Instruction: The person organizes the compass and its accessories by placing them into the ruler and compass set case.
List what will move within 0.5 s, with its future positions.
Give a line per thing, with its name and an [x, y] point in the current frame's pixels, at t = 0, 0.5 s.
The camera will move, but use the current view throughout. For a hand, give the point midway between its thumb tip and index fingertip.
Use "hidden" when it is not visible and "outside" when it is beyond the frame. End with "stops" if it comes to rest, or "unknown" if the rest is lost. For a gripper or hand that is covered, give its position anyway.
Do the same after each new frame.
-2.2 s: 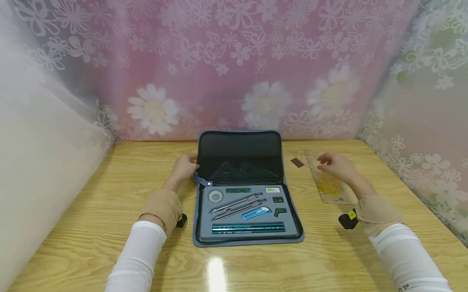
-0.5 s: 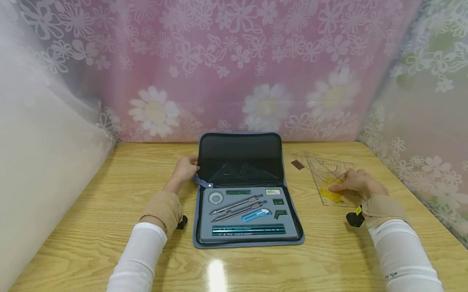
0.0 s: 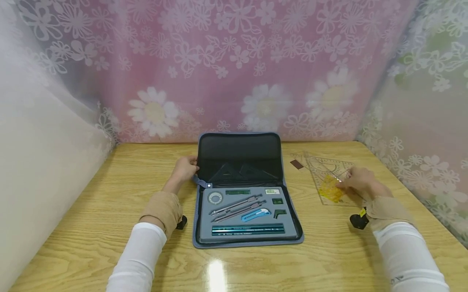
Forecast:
thin silvery erasing shield: [336, 178] [340, 162]
right hand: [346, 182] [346, 151]

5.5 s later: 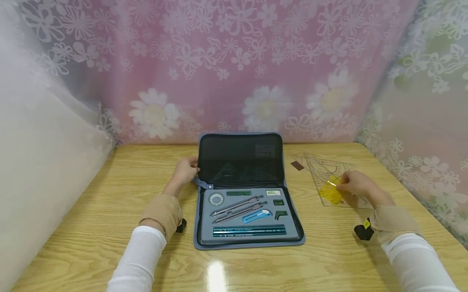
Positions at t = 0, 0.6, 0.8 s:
yellow plastic drawing template: [333, 190] [324, 160] [308, 151]
right hand: [343, 187] [335, 149] [322, 139]

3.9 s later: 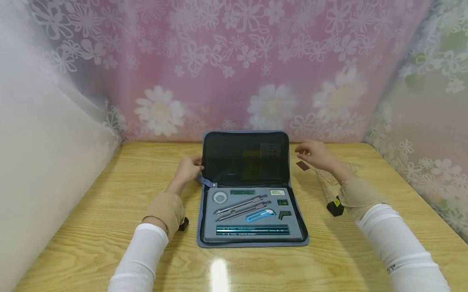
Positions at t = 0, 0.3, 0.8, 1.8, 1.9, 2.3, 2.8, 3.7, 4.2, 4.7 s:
long clear set square: [333, 187] [333, 187] [333, 187] [337, 188] [337, 188] [339, 188] [342, 191] [309, 144] [279, 128] [261, 120]
right hand: [301, 154] [323, 159] [333, 169] [334, 176] [333, 176] [336, 177] [341, 173] [331, 142] [302, 127] [280, 114]

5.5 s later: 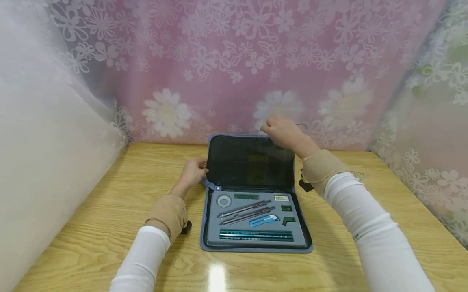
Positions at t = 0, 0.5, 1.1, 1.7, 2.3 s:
long clear set square: [262, 140] [261, 146] [258, 151] [257, 162] [257, 166]
right hand: [270, 131] [263, 140] [256, 150] [257, 156] [260, 161]

